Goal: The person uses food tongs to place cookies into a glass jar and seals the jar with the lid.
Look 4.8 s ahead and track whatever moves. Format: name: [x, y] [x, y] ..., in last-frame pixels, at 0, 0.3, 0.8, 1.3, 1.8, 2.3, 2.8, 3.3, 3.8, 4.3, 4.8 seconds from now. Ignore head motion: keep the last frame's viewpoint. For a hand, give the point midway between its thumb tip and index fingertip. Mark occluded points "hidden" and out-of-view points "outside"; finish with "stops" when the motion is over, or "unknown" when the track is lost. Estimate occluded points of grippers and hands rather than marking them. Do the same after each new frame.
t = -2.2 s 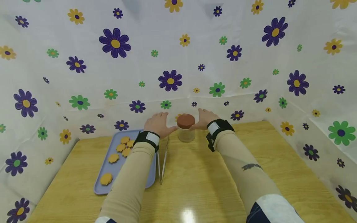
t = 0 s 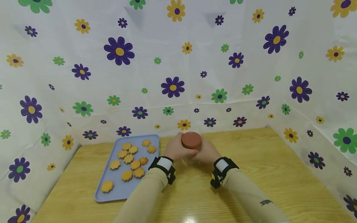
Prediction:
clear glass jar: [191, 151] [192, 161] [193, 181] [192, 196] [190, 195] stops
reddish-brown jar lid: [191, 140] [193, 150] [193, 171] [192, 184] [188, 181] [186, 184] [187, 182] [186, 181] [186, 177] [219, 172] [226, 179]
left hand: [186, 141] [187, 152] [189, 171] [188, 181] [189, 182] [188, 182] [188, 183] [188, 183] [189, 182] [187, 185] [187, 186]
right hand: [182, 146] [184, 156] [184, 173] [183, 185] [177, 179] [178, 184] [178, 183] [176, 181] [179, 179] [209, 170] [215, 179]

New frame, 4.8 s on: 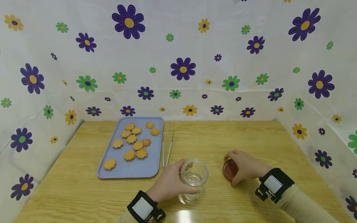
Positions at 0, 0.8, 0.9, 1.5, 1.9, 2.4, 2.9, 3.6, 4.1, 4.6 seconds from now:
metal food tongs: [168, 144] [168, 144] [170, 144] [186, 126] [171, 127] [167, 127] [168, 128] [184, 115] [228, 140] [226, 164]
flower-shaped cookie: [155, 132] [155, 132] [155, 132] [155, 132] [155, 132] [155, 129] [156, 129] [165, 113] [200, 138] [199, 166]
right hand: [218, 168] [165, 151] [168, 151] [188, 128] [172, 127] [168, 128] [168, 130] [188, 117] [230, 141] [227, 160]

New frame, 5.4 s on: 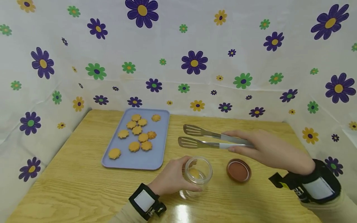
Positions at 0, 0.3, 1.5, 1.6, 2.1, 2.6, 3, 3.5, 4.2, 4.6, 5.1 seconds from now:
metal food tongs: [216, 140] [189, 125] [167, 130] [167, 130] [178, 114] [235, 121] [235, 165] [231, 168] [193, 133] [170, 131] [162, 140]
darker flower-shaped cookie: [151, 134] [151, 134] [151, 134] [151, 134] [160, 114] [204, 117] [205, 163] [197, 167] [194, 172] stops
right hand: [217, 139] [190, 125] [168, 130] [167, 130] [182, 115] [237, 122] [238, 160] [230, 164] [195, 132] [172, 128] [163, 136]

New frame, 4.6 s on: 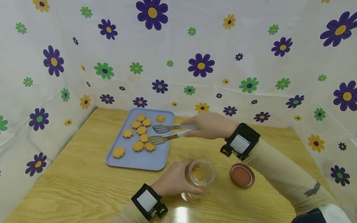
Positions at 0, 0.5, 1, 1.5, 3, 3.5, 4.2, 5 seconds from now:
metal food tongs: [175, 132] [166, 140] [164, 141] [174, 137] [238, 166] [236, 170] [205, 143] [151, 135]
flower-shaped cookie: [151, 146] [151, 146] [150, 145] [156, 141] [206, 163] [206, 167] [200, 174] [200, 175]
right hand: [177, 129] [168, 137] [166, 139] [177, 135] [238, 163] [235, 167] [205, 141] [155, 132]

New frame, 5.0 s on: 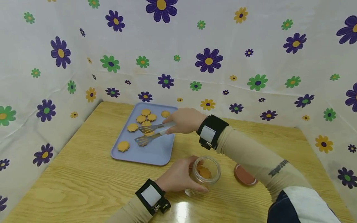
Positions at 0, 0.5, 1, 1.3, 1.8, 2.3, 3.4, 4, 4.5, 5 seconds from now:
metal food tongs: [157, 131] [155, 135] [158, 130] [174, 118] [232, 122] [250, 155] [239, 169] [208, 143] [157, 130] [135, 137]
flower-shaped cookie: [143, 141] [143, 141] [144, 135] [154, 121] [201, 120] [218, 150] [205, 170] stops
right hand: [161, 128] [158, 133] [163, 127] [180, 118] [235, 122] [251, 153] [237, 166] [210, 141] [162, 127] [141, 132]

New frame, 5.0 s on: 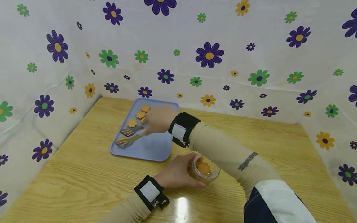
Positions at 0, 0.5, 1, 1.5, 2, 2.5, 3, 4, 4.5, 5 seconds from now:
metal food tongs: [134, 133] [134, 132] [161, 117] [223, 111] [249, 149] [245, 164] [243, 165] [237, 153] [193, 115] [179, 106]
flower-shaped cookie: [123, 142] [123, 137] [140, 119] [189, 107] [215, 143] [212, 161] [211, 163] [208, 168] stops
right hand: [140, 129] [140, 129] [168, 117] [227, 112] [252, 148] [245, 161] [242, 163] [237, 151] [196, 116] [180, 106]

